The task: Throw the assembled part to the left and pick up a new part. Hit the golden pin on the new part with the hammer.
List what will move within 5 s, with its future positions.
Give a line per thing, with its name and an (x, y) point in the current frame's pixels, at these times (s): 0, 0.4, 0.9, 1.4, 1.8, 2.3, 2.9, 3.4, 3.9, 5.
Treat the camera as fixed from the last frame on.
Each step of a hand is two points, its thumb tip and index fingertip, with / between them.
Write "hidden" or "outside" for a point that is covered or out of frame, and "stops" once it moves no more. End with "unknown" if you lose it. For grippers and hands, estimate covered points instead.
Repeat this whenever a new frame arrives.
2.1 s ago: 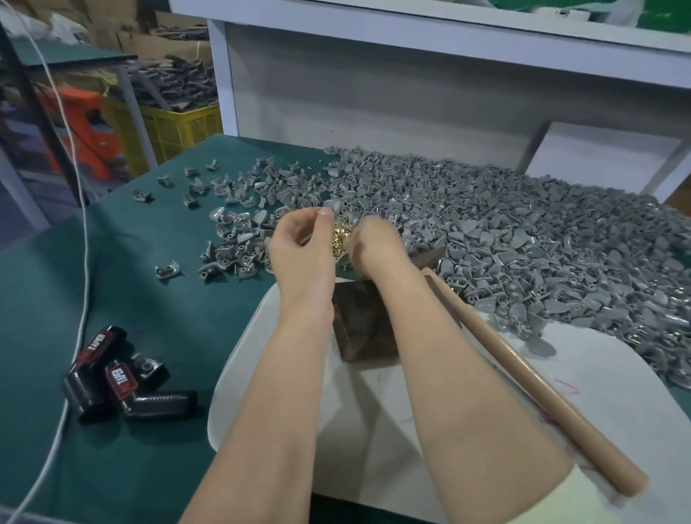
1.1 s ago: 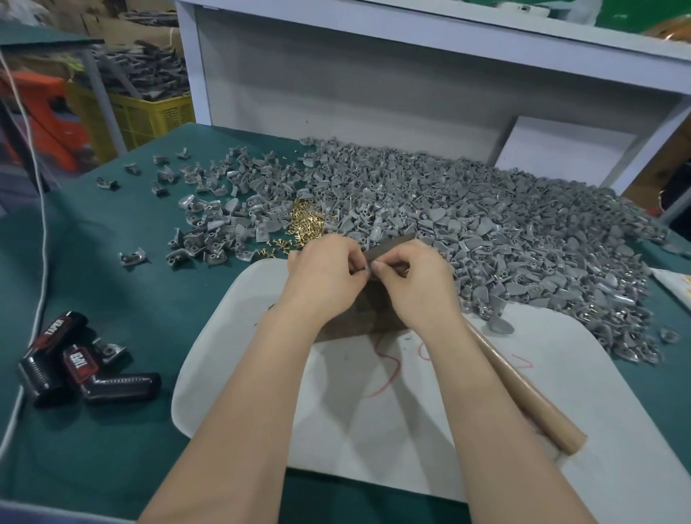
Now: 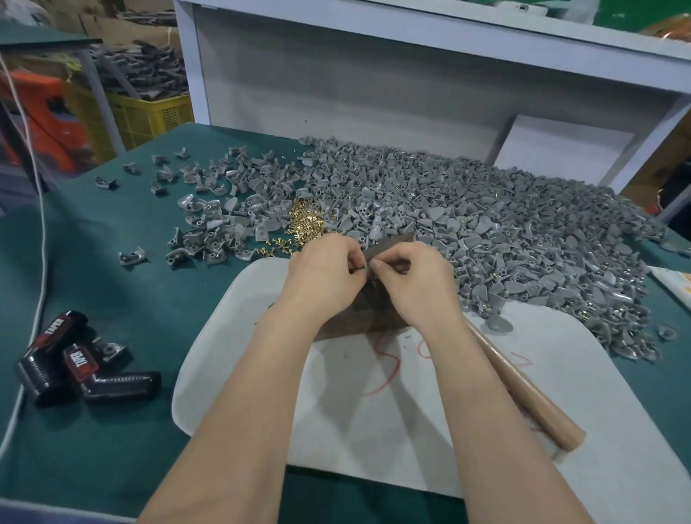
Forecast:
wooden-handled hammer: (491, 353) (491, 353) (491, 353) (491, 353) (491, 353) (491, 353) (491, 353) (414, 274) (435, 241) (445, 228)
left hand: (368, 265)/(365, 269) (368, 267)/(366, 269) (368, 265)/(363, 265) (369, 267)/(367, 271) (368, 266)/(366, 272) (369, 268)/(366, 271) (365, 267)/(366, 269) (367, 268)/(364, 273) (353, 265)/(356, 267) (356, 264)/(356, 270)
right hand: (371, 262)/(368, 265) (376, 259)/(375, 268) (378, 256)/(378, 253) (377, 261)/(370, 261) (375, 263)/(372, 266) (377, 264)/(374, 267) (377, 260)/(378, 266) (417, 275)/(425, 288) (438, 251)/(438, 246) (442, 241)/(441, 215)

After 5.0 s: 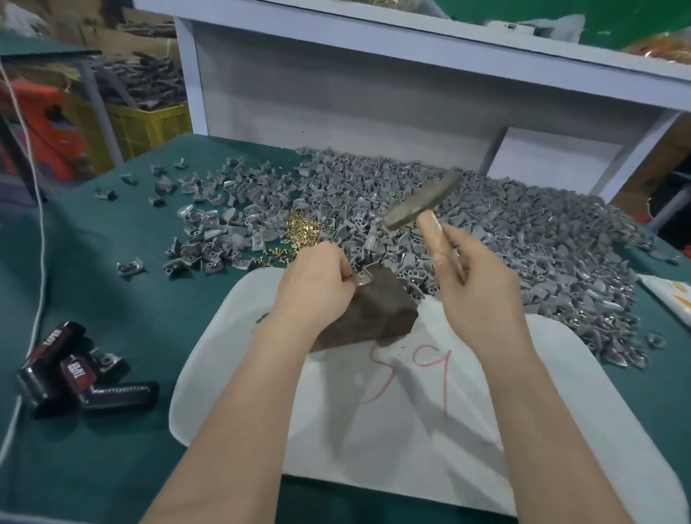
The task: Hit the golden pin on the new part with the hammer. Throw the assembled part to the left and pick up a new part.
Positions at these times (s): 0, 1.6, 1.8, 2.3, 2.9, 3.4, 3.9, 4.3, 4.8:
wooden-handled hammer: (437, 240) (434, 326) stops
small grey metal part: hidden (258, 214) (299, 204) (273, 200) (317, 217) (371, 282) (367, 282) stops
left hand: (352, 274)/(352, 280) (240, 210)/(232, 188) (297, 204)/(303, 197) (267, 204)/(269, 197) (313, 218)/(316, 215) (371, 271)/(366, 265) (372, 247)/(377, 252) (362, 279)/(362, 277) (365, 278)/(362, 279)
right hand: (435, 251)/(434, 226) (262, 216)/(261, 210) (301, 214)/(294, 201) (308, 264)/(306, 261) (331, 220)/(327, 223) (390, 260)/(375, 253) (376, 249)/(371, 245) (369, 270)/(367, 272) (375, 268)/(370, 264)

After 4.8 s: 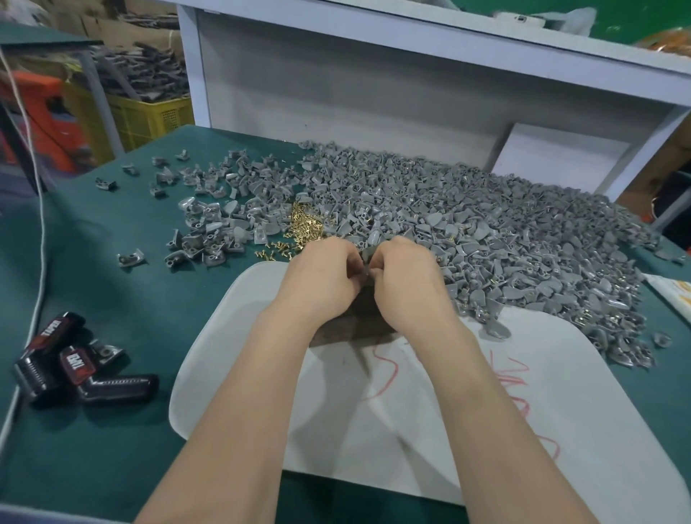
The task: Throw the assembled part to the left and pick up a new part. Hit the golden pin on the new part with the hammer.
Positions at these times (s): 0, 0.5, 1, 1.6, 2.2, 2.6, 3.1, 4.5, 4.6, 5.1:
wooden-handled hammer: (438, 322) (438, 322) (438, 322) (438, 322) (438, 322) (438, 322) (437, 252) (416, 274) (452, 330) (452, 330)
left hand: (369, 273)/(366, 274) (367, 272)/(363, 274) (365, 271)/(363, 273) (361, 271)/(363, 273) (362, 271)/(362, 271) (363, 272)/(361, 274) (357, 269)/(357, 272) (356, 264)/(356, 268) (361, 259)/(362, 265) (268, 193)/(265, 174)
right hand: (379, 263)/(374, 258) (375, 263)/(366, 265) (371, 267)/(367, 264) (374, 265)/(369, 266) (375, 264)/(370, 268) (397, 255)/(391, 248) (441, 262)/(445, 279) (421, 274)/(422, 274) (420, 254)/(422, 245) (323, 212)/(319, 177)

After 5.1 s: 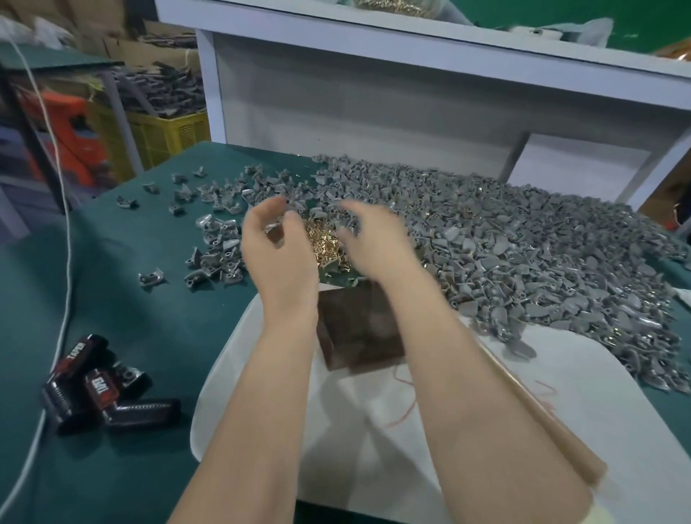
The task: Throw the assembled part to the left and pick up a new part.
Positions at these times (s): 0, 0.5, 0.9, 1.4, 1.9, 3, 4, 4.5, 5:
small grey metal part: hidden hidden hidden (298, 227) (243, 205) (294, 212) (398, 263) (405, 272) (391, 288)
left hand: (288, 214)/(285, 195) (263, 230)/(255, 212) (262, 230)/(252, 211) (273, 229)/(263, 206) (230, 202)/(231, 197) (291, 216)/(290, 203) (391, 264)/(411, 255) (397, 266)/(401, 264) (386, 285)/(382, 285)
right hand: (341, 229)/(337, 195) (289, 251)/(291, 264) (259, 263)/(262, 263) (305, 222)/(300, 230) (312, 264)/(306, 259) (293, 244)/(292, 240) (419, 256)/(409, 251) (409, 265)/(403, 264) (408, 271)/(406, 272)

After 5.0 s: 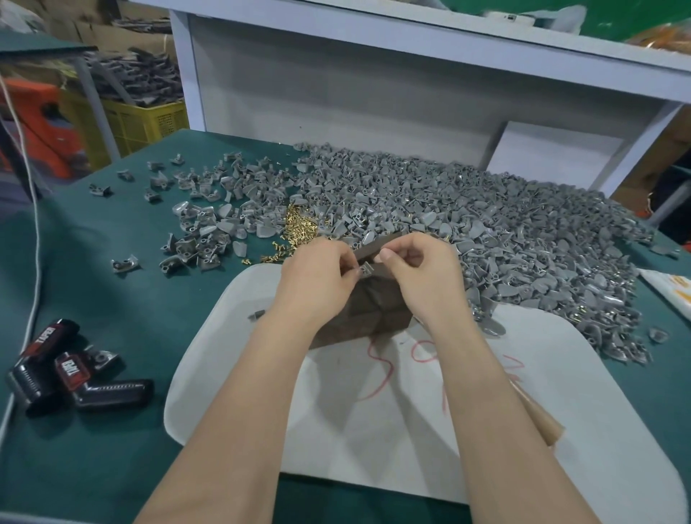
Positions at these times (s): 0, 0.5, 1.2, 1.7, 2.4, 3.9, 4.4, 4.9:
wooden-handled hammer: (521, 398) (521, 398) (521, 398) (521, 398) (521, 398) (521, 398) (521, 398) (439, 247)
left hand: (361, 266)/(358, 267) (356, 266)/(358, 269) (344, 266)/(350, 267) (355, 265)/(356, 270) (353, 264)/(354, 270) stops
right hand: (383, 253)/(380, 253) (364, 264)/(359, 264) (377, 253)/(367, 250) (370, 263)/(362, 260) (365, 263)/(360, 264) (366, 261)/(364, 270) (380, 252)/(372, 248) (431, 263)/(435, 272)

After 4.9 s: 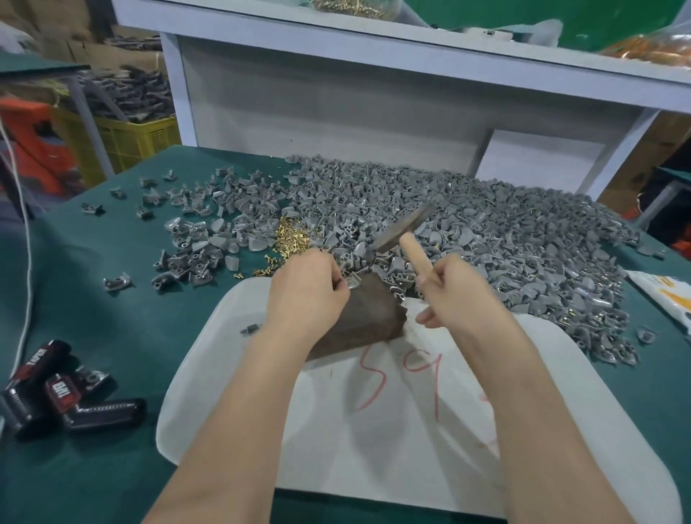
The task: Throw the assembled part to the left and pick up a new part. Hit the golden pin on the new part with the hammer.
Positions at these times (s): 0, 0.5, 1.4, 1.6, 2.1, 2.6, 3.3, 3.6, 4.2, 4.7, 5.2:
wooden-handled hammer: (421, 259) (413, 277) (406, 268) (395, 278) (458, 305) stops
small grey metal part: hidden hidden hidden hidden hidden hidden (293, 216) (244, 203) (251, 203) stops
left hand: (340, 276)/(337, 285) (337, 277)/(336, 283) (336, 275)/(333, 286) (339, 268)/(341, 274) (266, 212)/(264, 194) (225, 227)/(214, 209) (283, 215)/(284, 210) (241, 208)/(234, 211) (250, 210)/(246, 213) (252, 214)/(247, 213) (253, 215)/(247, 216)
right hand: (420, 272)/(425, 281) (408, 277)/(382, 229) (407, 271)/(409, 276) (407, 274)/(411, 278) (343, 224)/(359, 179) (248, 234)/(247, 237) (329, 227)/(315, 208) (302, 265)/(299, 257) (294, 265)/(295, 262) (300, 267)/(298, 264) (307, 267)/(309, 266)

